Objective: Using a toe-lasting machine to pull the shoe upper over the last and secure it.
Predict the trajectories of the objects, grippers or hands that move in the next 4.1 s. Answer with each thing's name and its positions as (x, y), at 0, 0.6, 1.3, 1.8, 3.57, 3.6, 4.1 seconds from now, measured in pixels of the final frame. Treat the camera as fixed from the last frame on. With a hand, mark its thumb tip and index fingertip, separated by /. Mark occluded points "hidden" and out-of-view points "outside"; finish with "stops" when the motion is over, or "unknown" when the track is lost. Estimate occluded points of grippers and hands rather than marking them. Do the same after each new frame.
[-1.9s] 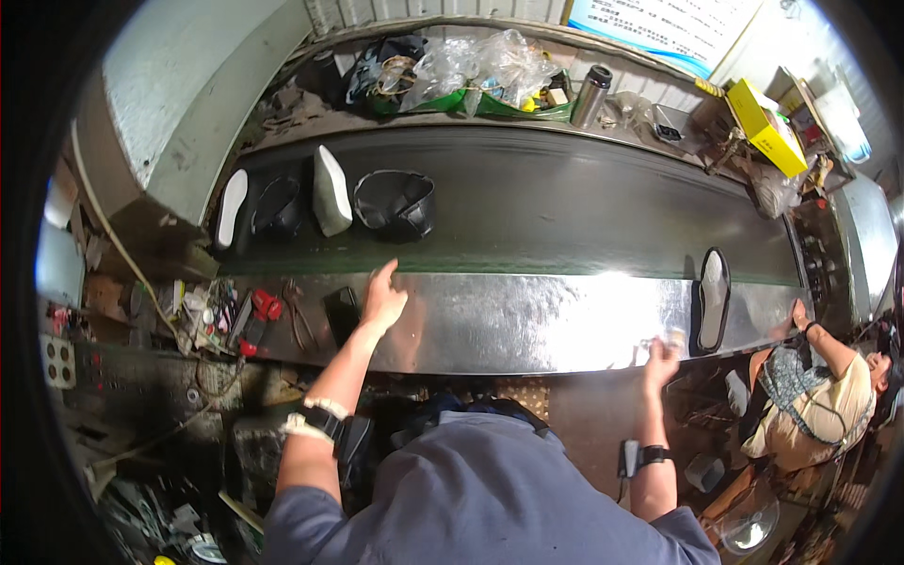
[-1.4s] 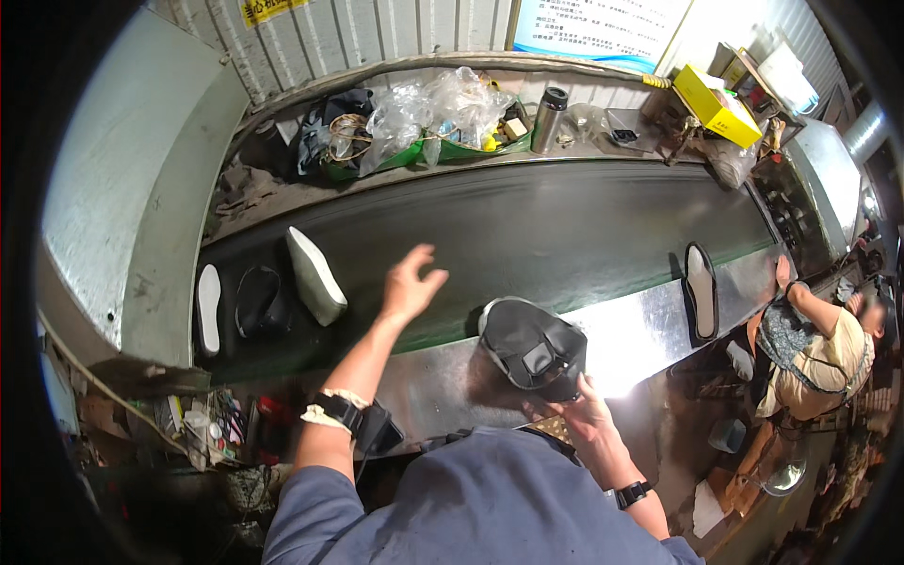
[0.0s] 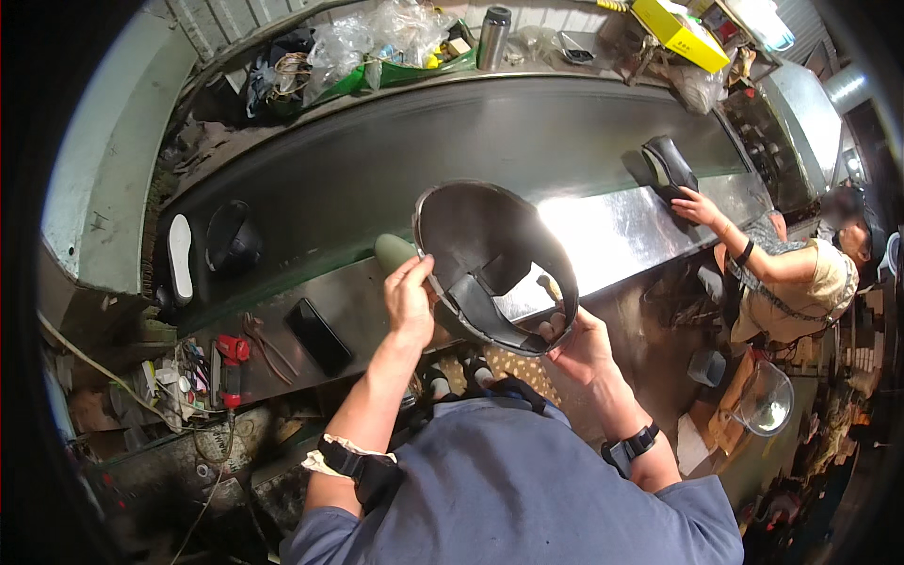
black leather shoe upper: (492, 263) (427, 287) (443, 316) (430, 338) outside outside outside
green shoe last with white insole: (395, 254) (474, 314) (484, 344) (485, 372) outside outside outside
left hand: (426, 256)/(430, 255) (389, 238)/(388, 243) (423, 268)/(387, 267) (390, 292)/(378, 299) outside outside outside
right hand: (572, 294)/(555, 301) (494, 360)/(491, 352) (490, 365)/(487, 322) (485, 347)/(483, 298) outside outside outside/(270, 563)

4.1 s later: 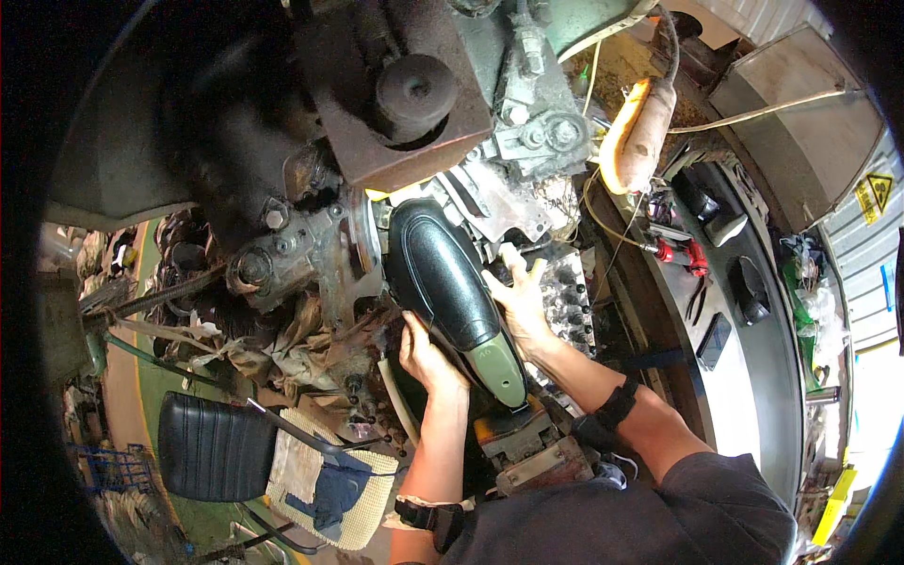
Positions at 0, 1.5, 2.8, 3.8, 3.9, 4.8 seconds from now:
black leather shoe upper: (442, 275) (441, 277) (447, 276) (450, 294) stops
green shoe last with white insole: (496, 367) (494, 370) (493, 365) (476, 356) stops
black leather shoe upper: (749, 290) (749, 290) (749, 290) (749, 290) (749, 290) (767, 337)
left hand: (404, 313)/(420, 301) (402, 311)/(418, 299) (416, 319)/(443, 297) (484, 349)/(410, 311) (471, 343)/(401, 309) (651, 317)/(651, 291)
right hand: (482, 280)/(502, 250) (484, 274)/(511, 248) (492, 294)/(461, 298) (657, 366)/(664, 351) (679, 374)/(687, 360) (774, 360)/(771, 362)

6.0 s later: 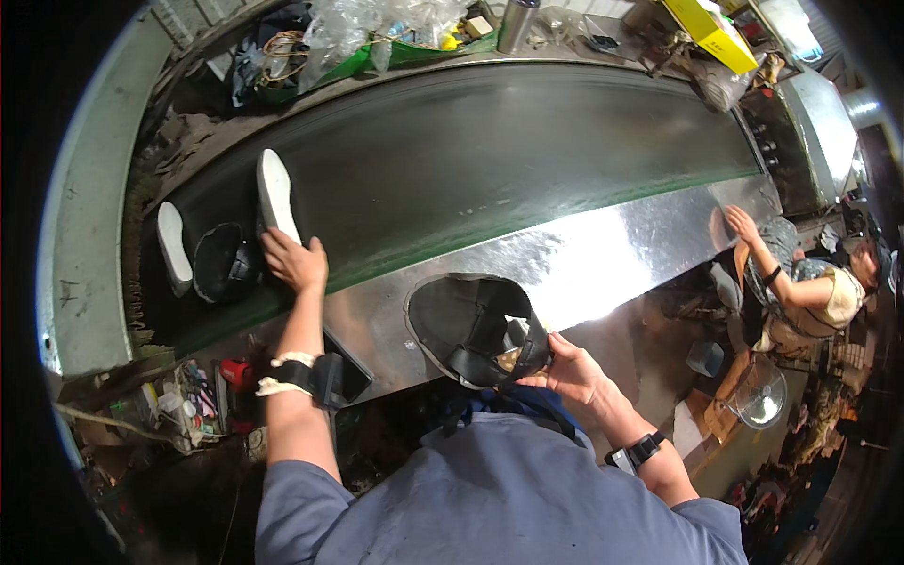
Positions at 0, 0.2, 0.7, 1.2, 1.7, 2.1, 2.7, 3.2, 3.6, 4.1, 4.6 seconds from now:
black leather shoe upper: (475, 329) (490, 330) (532, 279) (538, 278) (524, 300) (456, 310) (460, 316) (469, 327) (463, 353) (367, 503) outside
green shoe last with white insole: (277, 198) (275, 201) (410, 285) (503, 340) (507, 343) (511, 345) (507, 352) (522, 361) (529, 398) (456, 528) outside
left hand: (312, 239)/(270, 226) (297, 241)/(257, 225) (421, 337)/(437, 319) (467, 282)/(449, 265) (410, 283)/(406, 271) (413, 264)/(417, 267) (406, 276)/(403, 280) (445, 280)/(424, 286) (420, 317)/(405, 328) outside/(309, 560) outside
right hand: (554, 332)/(531, 327) (568, 340)/(540, 341) (596, 316)/(585, 318) (614, 313)/(601, 320) (608, 333)/(595, 335) (530, 386)/(524, 379) (516, 378)/(522, 336) (528, 384)/(525, 336) (491, 337)/(488, 314) (374, 520)/(355, 507) outside

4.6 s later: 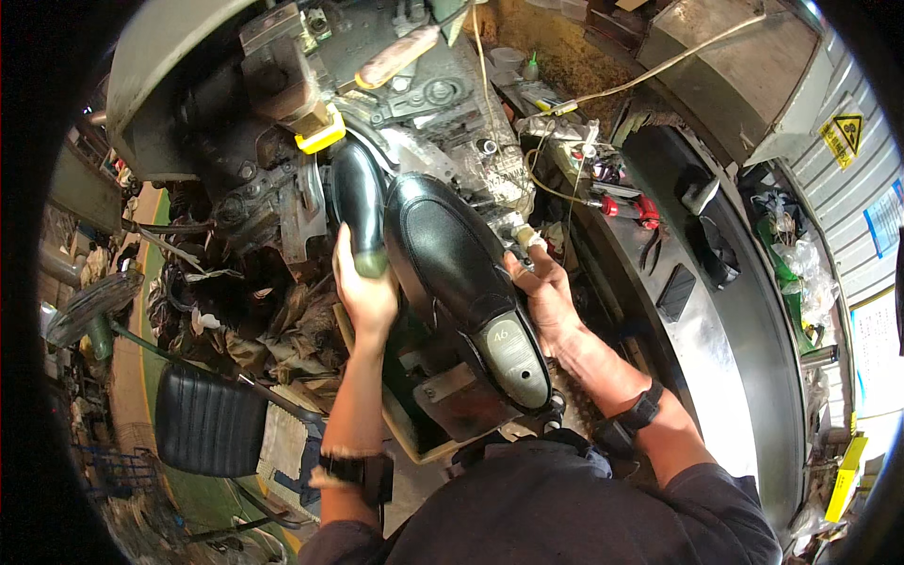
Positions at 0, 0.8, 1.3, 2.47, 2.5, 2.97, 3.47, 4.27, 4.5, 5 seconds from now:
black leather shoe upper: (446, 257) (360, 210) (367, 219) (365, 217) (364, 215) (360, 214) (366, 221) (360, 217) (362, 211) (367, 213)
green shoe last with white insole: (513, 359) (401, 289) (408, 301) (401, 298) (401, 297) (396, 296) (400, 299) (394, 295) (396, 290) (402, 291)
left hand: (383, 256)/(345, 225) (343, 251)/(362, 240) (347, 256)/(361, 253) (341, 254)/(362, 248) (341, 253)/(363, 247) (340, 252)/(363, 247) (346, 255)/(363, 250) (344, 265)/(372, 248) (346, 258)/(375, 241) (398, 302)/(401, 297)
right hand: (509, 256)/(507, 236) (412, 218)/(416, 211) (416, 221)/(424, 209) (412, 221)/(430, 209) (411, 220)/(429, 208) (409, 222)/(423, 209) (410, 221)/(430, 208) (418, 230)/(387, 248) (421, 232)/(387, 245) (424, 238)/(400, 259)

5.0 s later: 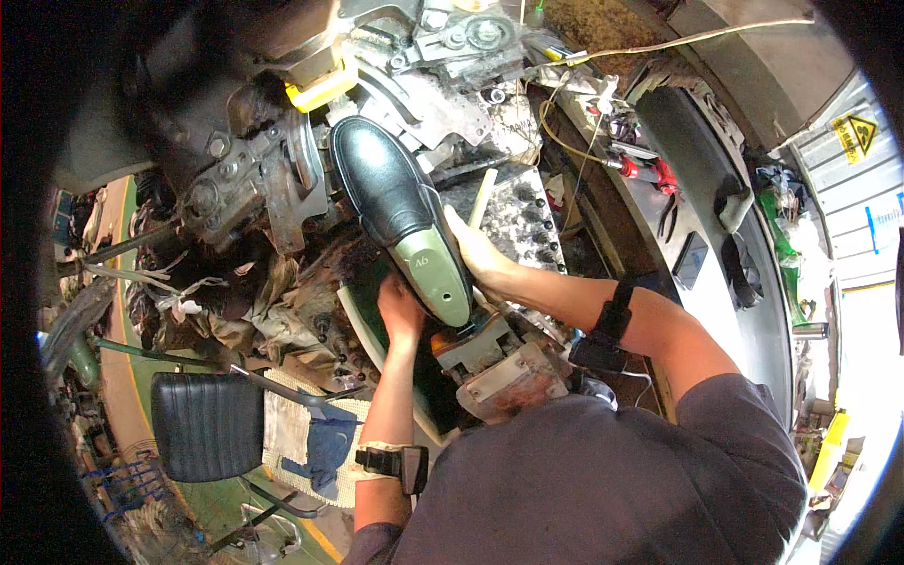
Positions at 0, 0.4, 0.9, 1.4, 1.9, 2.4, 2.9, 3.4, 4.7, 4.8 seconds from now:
black leather shoe upper: hidden hidden (281, 440) (733, 371) (773, 363) (748, 480) (774, 470) hidden hidden hidden
green shoe last with white insole: hidden hidden (379, 433) (719, 403) (774, 386) (751, 478) (774, 468) hidden hidden hidden
black leather shoe upper: (740, 270) (740, 270) (740, 270) (740, 270) (740, 270) (740, 270) (738, 288) (720, 366) (733, 375) (730, 372)
left hand: (409, 275)/(409, 267) (428, 331)/(423, 309) (206, 426)/(209, 394) (490, 199)/(496, 188) (692, 289)/(679, 299) (707, 322)/(700, 307) (737, 324)/(753, 306) (723, 242)/(729, 210) (780, 349)/(779, 345) (779, 349)/(775, 343)
right hand: (446, 205)/(415, 230) (470, 218)/(461, 197) (487, 460)/(452, 387) (649, 423)/(709, 355) (728, 380)/(731, 367) (720, 499)/(715, 513) (722, 394)/(710, 393) (723, 409)/(716, 404) (740, 432)/(737, 424) (742, 429)/(736, 413)

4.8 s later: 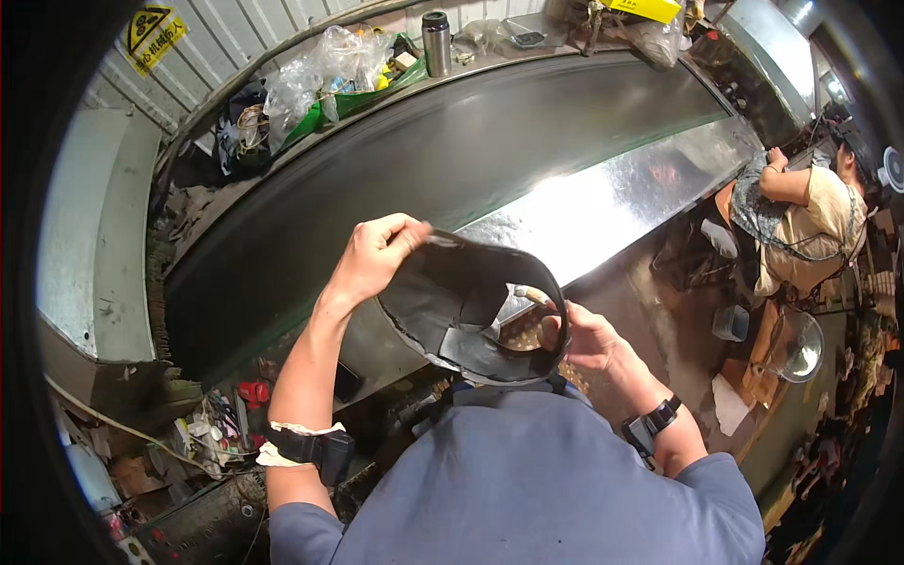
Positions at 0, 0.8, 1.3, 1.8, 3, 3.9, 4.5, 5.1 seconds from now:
black leather shoe upper: (472, 305) (431, 294) (450, 308) (455, 317) outside outside outside outside
green shoe last with white insole: hidden (476, 320) (498, 337) (505, 344) outside outside outside outside
left hand: (427, 236)/(421, 237) (390, 249)/(390, 253) (403, 274)/(400, 283) (419, 279)/(407, 290) outside outside outside outside
right hand: (568, 304)/(539, 302) (495, 359)/(487, 342) (512, 365)/(506, 320) (517, 367)/(505, 307) outside outside outside outside

